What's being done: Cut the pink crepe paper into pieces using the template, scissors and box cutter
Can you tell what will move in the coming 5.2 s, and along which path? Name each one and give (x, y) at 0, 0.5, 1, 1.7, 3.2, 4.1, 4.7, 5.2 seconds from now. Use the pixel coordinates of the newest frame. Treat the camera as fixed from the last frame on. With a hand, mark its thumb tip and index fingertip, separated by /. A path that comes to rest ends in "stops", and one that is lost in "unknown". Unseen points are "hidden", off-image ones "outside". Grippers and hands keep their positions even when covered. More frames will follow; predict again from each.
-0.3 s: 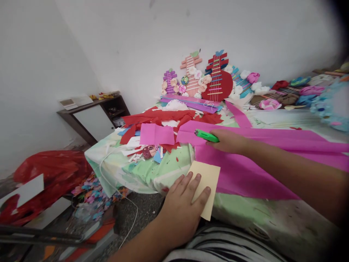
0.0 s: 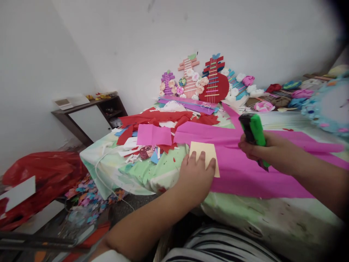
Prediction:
green and black box cutter: (255, 137) (214, 152) (212, 159) (210, 168) (206, 169) (209, 171) stops
pale yellow card template: (203, 159) (210, 165) (209, 165) stops
left hand: (207, 174)/(212, 160) (221, 184)/(212, 163) (202, 203)/(198, 186) (194, 195)/(188, 192) (194, 195)/(197, 191) (193, 201)/(197, 191) (197, 204)/(199, 191) (197, 207)/(198, 192)
right hand: (238, 144)/(244, 147) (216, 159)/(216, 159) unknown

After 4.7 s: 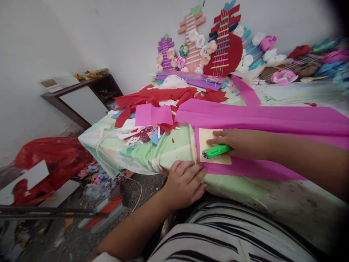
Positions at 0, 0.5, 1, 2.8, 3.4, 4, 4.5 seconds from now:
green and black box cutter: (217, 151) (217, 152) (217, 153) (216, 152) (216, 154) (239, 104) (227, 97)
left hand: (204, 185)/(206, 172) (203, 186)/(205, 173) (203, 187)/(205, 174) (207, 171)/(203, 157) (206, 170)/(203, 152) (205, 165)/(209, 150) (216, 151)/(208, 153)
right hand: (224, 149)/(208, 145) (223, 150)/(207, 146) (224, 151)/(207, 146) (224, 151)/(209, 148) (224, 151)/(207, 148) (234, 116)/(229, 113) (221, 88)/(211, 109)

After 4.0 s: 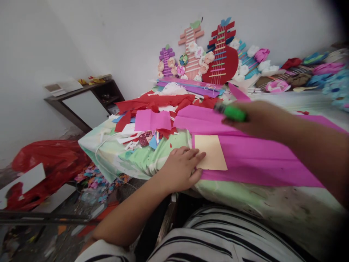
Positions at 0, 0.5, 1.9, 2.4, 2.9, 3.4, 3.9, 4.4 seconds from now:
green and black box cutter: (233, 112) (223, 105) (222, 114) (223, 114) (224, 114) (223, 115) (224, 113) (225, 113)
left hand: (201, 170)/(205, 155) (213, 156)/(204, 158) (218, 157)/(217, 145) stops
right hand: (228, 124)/(224, 120) (217, 97)/(207, 116) (203, 127)/(198, 129) (202, 127)/(197, 128) (202, 127)/(197, 128) (201, 128)/(200, 133) stops

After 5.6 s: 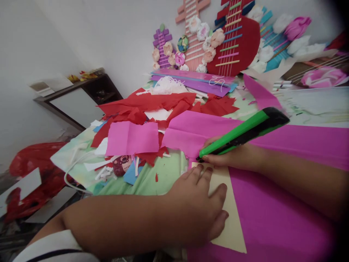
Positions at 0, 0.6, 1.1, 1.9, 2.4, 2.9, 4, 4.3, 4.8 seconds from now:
right hand: (202, 158)/(203, 163) (206, 155)/(204, 158) (205, 159)/(205, 163) (208, 156)/(208, 160) (208, 156)/(208, 159) (207, 155)/(208, 158) (208, 158)/(210, 160) (211, 156)/(211, 159) (213, 157)/(211, 159)

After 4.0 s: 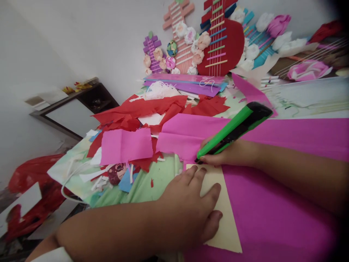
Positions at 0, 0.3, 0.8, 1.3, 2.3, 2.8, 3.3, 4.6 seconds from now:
right hand: (201, 159)/(203, 161) (203, 157)/(204, 160) (204, 158)/(204, 160) (206, 158)/(205, 160) (208, 160)/(203, 160) (211, 157)/(207, 158) (212, 157)/(209, 157) (214, 161)/(211, 161)

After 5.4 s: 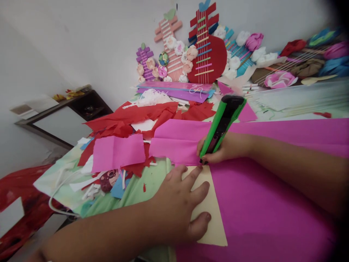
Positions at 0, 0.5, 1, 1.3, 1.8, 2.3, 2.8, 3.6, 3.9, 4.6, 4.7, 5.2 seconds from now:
green and black box cutter: (221, 127) (213, 132) (219, 128) (220, 128) (219, 127) (223, 127) (220, 128) (264, 121) (255, 130) (238, 135) (238, 135) (235, 136)
left hand: (208, 218)/(208, 185) (208, 218)/(207, 186) (208, 219)/(208, 185) (208, 218)/(208, 186) (208, 218)/(208, 185) (207, 218)/(208, 186) (208, 219)/(209, 185) (214, 216)/(213, 179) stops
right hand: (205, 161)/(202, 162) (205, 163)/(202, 162) (202, 158)/(201, 159) (203, 160)/(200, 159) (206, 159)/(203, 160) (207, 159)/(205, 159) (207, 162)/(205, 162) (217, 153)/(221, 153) (213, 153)/(214, 155) (206, 159)/(215, 162) stops

